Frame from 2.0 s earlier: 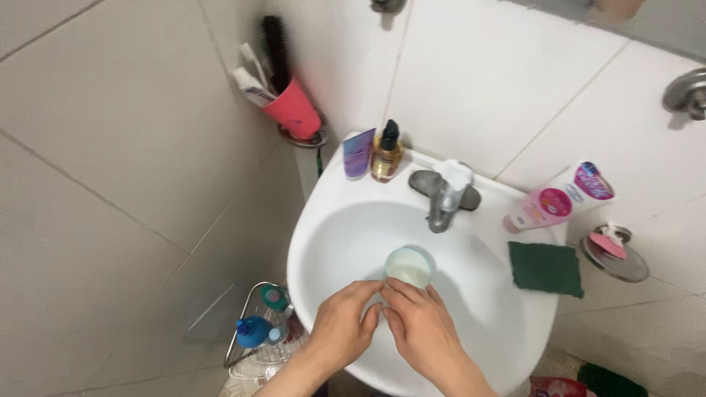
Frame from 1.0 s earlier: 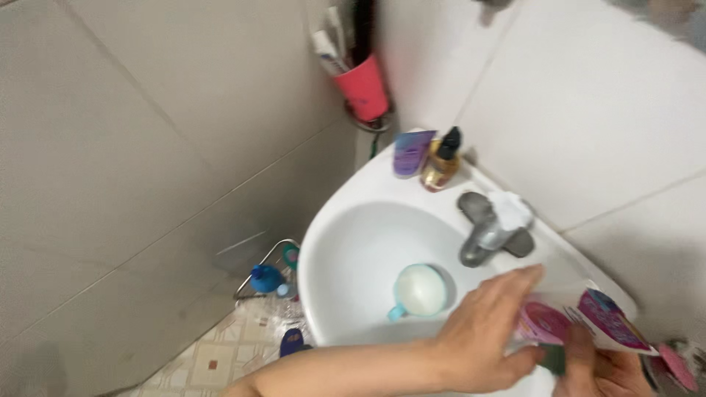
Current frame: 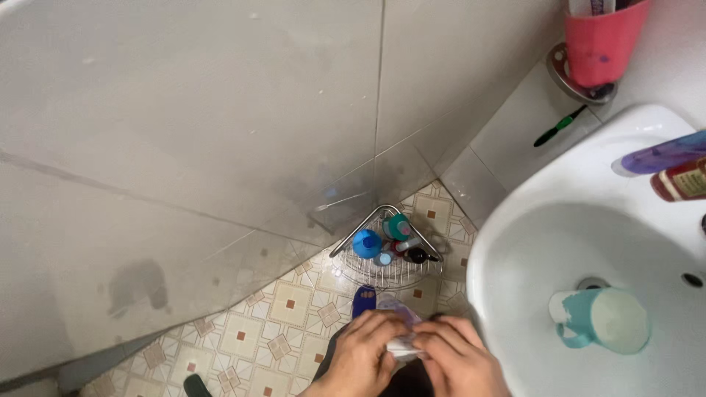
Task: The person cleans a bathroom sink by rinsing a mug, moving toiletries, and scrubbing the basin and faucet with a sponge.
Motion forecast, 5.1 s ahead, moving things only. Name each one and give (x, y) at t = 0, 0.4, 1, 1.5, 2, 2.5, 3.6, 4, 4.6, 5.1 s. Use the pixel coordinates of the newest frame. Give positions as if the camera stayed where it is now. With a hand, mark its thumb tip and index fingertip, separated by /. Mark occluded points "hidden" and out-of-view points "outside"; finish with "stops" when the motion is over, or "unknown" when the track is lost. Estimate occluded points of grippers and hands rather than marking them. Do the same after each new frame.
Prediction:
pink and white tube: (399, 329) (408, 316) (603, 295) (613, 244) (617, 197) (644, 168) (635, 196) (670, 225) (632, 267) (450, 290)
amber pump bottle: (681, 182) (681, 182) (681, 182) (681, 182) (686, 216) (649, 211) (683, 213) outside (697, 201) (697, 201)
left hand: (392, 351)/(406, 332) (413, 327)/(420, 309) (616, 295)/(625, 283) (628, 251)/(640, 231) (621, 207)/(614, 154) (652, 180)/(653, 151) (644, 211)/(655, 172) (673, 236)/(669, 221) (622, 279)/(618, 268) (377, 321)/(383, 301)
right hand: (425, 355)/(420, 341) (425, 325)/(428, 315) outside outside (697, 214)/outside (647, 218)/(679, 181) (693, 214)/outside (700, 210)/outside (655, 294)/(677, 265) (404, 325)/(391, 305)

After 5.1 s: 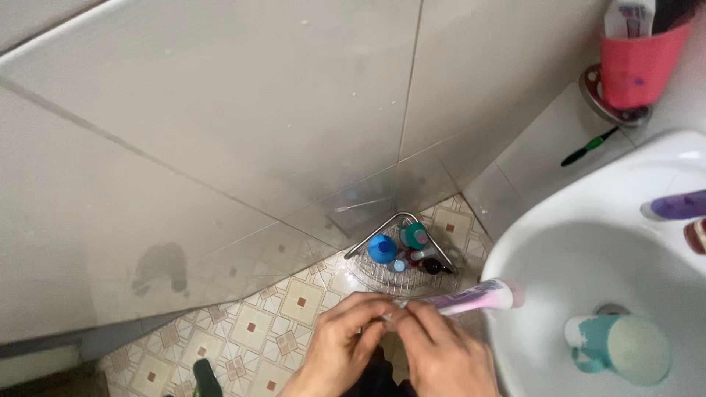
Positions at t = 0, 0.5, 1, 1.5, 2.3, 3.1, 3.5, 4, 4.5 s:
pink and white tube: (458, 300) (389, 298) (406, 280) (406, 262) stops
purple tube: (677, 206) (677, 206) (677, 206) (677, 206) outside (380, 284) (372, 291) (385, 269) (385, 269)
amber pump bottle: (696, 235) (696, 235) (696, 235) (696, 235) (696, 235) (696, 235) (696, 235) (696, 235) outside
left hand: (384, 324)/(391, 305) (381, 302)/(384, 298) (398, 293)/(397, 292) (399, 282)/(404, 263) outside (365, 302)/(365, 301) (368, 296)/(366, 287) (386, 281)/(388, 276) (704, 254)/outside
right hand: (409, 332)/(399, 311) (398, 307)/(397, 300) (405, 299)/(412, 286) (388, 285)/(404, 268) outside (381, 305)/(381, 289) (372, 291)/(379, 270) (423, 281)/(436, 265) outside

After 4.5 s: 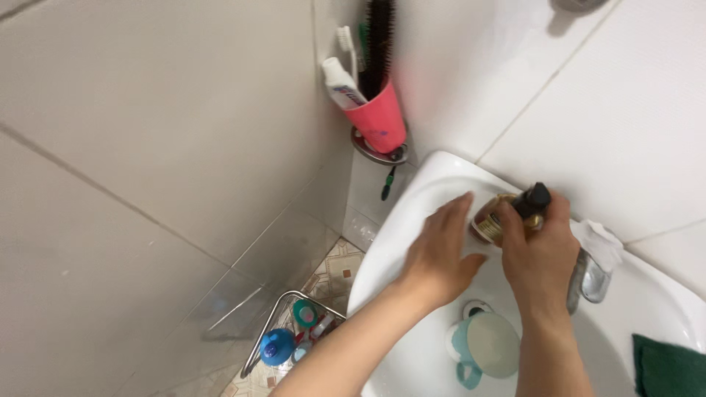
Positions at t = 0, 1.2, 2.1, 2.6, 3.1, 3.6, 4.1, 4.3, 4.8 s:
amber pump bottle: (507, 217) outside (280, 374) (273, 372) stops
crumpled white tissue: (598, 240) (598, 240) (598, 240) (598, 240) (571, 216) (574, 272) outside (694, 336) outside
left hand: (483, 256)/(466, 191) outside/(267, 390) (283, 380)/(284, 359) (292, 351)/(297, 335) (352, 310)/(363, 295) (658, 352)/(687, 318) outside outside outside
right hand: (504, 204)/(541, 190) outside/(274, 387) (283, 377)/(283, 359) (321, 361)/(323, 342) (590, 244)/(608, 217) (637, 295)/(639, 280) outside outside outside

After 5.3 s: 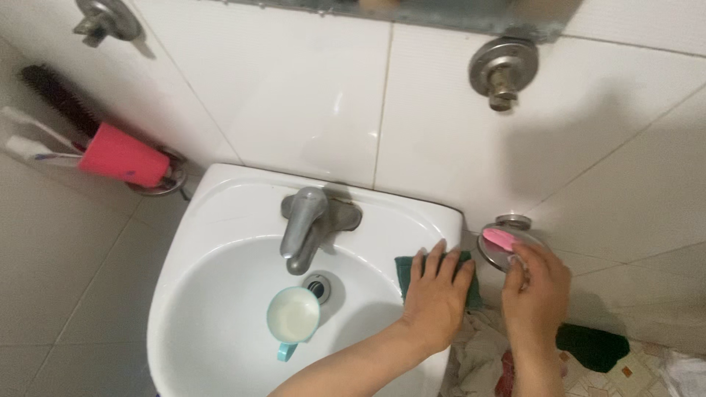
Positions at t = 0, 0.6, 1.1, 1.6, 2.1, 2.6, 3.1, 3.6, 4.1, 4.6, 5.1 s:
turquoise and white mug: (293, 315) (293, 315) (293, 315) (299, 296) (420, 244) (401, 224) stops
green scouring pad: (437, 278) (378, 343) (237, 364) (221, 321) (269, 336) (287, 338) (299, 337) (302, 333) (302, 333) (280, 348) (313, 291)
chrome faucet lever: (301, 218) (301, 218) (301, 218) (301, 218) (301, 218) (301, 218) (307, 204) (326, 191) (326, 191) (299, 209) (282, 221)
left hand: (456, 306)/(465, 263) (370, 335)/(374, 305) (232, 337)/(236, 326) (223, 322)/(224, 302) (266, 335)/(272, 305) (287, 328)/(288, 312) (314, 300)/(311, 280) (317, 246)/(335, 251) (292, 254)/(305, 241) (290, 254)/(307, 222) (294, 285)/(295, 261)
right hand: (515, 263)/(517, 251) (400, 316)/(395, 303) (290, 319)/(298, 306) (290, 343)/(309, 321) (400, 282)/(434, 266) (352, 274)/(385, 240) (315, 217)/(306, 197) (318, 244)/(321, 242) (328, 251)/(319, 245) (290, 344)/(294, 301) (342, 278)/(346, 261)

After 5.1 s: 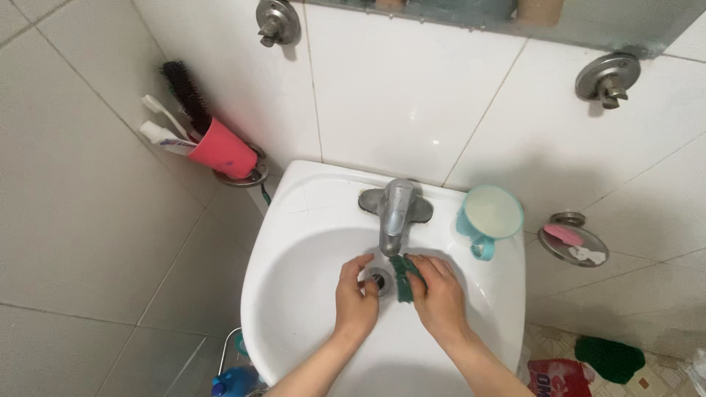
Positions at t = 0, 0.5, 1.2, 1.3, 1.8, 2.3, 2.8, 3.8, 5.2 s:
turquoise and white mug: (490, 216) (479, 211) (449, 198) (464, 198) (366, 295) (282, 355) outside (238, 386) (625, 244)
green scouring pad: (404, 277) (495, 282) (487, 263) (485, 237) (484, 274) (443, 264) (412, 296) stops
left hand: (371, 277)/(372, 255) (485, 251)/(467, 251) (437, 243)/(426, 254) (447, 240)/(438, 247) (366, 330)/(356, 335) (294, 375)/(294, 380) outside outside (581, 260)/(577, 241)
right hand: (416, 272)/(419, 256) (466, 289)/(487, 261) (461, 264)/(489, 239) (438, 250)/(461, 222) (464, 293)/(492, 257) (442, 293)/(452, 254) outside/(262, 354) (251, 378)/(251, 348) (597, 271)/(619, 252)

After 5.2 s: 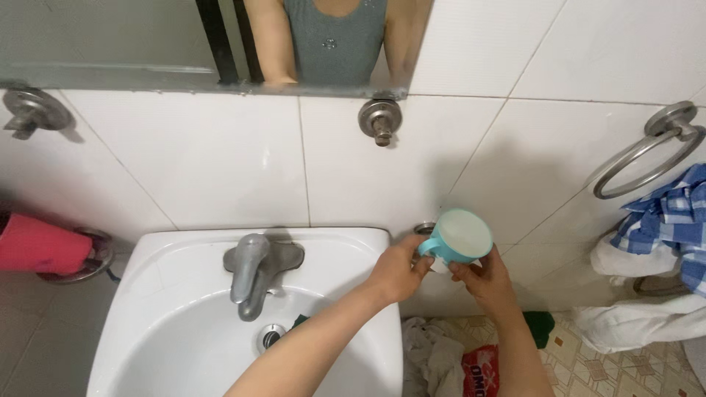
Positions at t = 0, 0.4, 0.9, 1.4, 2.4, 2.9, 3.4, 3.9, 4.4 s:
turquoise and white mug: (458, 239) (457, 228) stops
green scouring pad: (300, 322) (300, 322) (300, 322) (292, 339) (359, 271) (330, 247) (356, 292) outside (312, 346)
left hand: (431, 261)/(429, 242) (429, 258)/(420, 231) (407, 304)/(401, 277) (283, 384)/(275, 358) (373, 309)/(367, 272) (348, 276)/(333, 248) (381, 330)/(348, 301) outside outside/(330, 358)
right hand: (453, 263)/(471, 239) (449, 262)/(470, 230) (471, 284)/(478, 276) (305, 357)/(293, 348) (380, 290)/(379, 266) (351, 264)/(341, 242) (366, 320)/(353, 293) outside/(356, 379) (328, 378)/(320, 342)

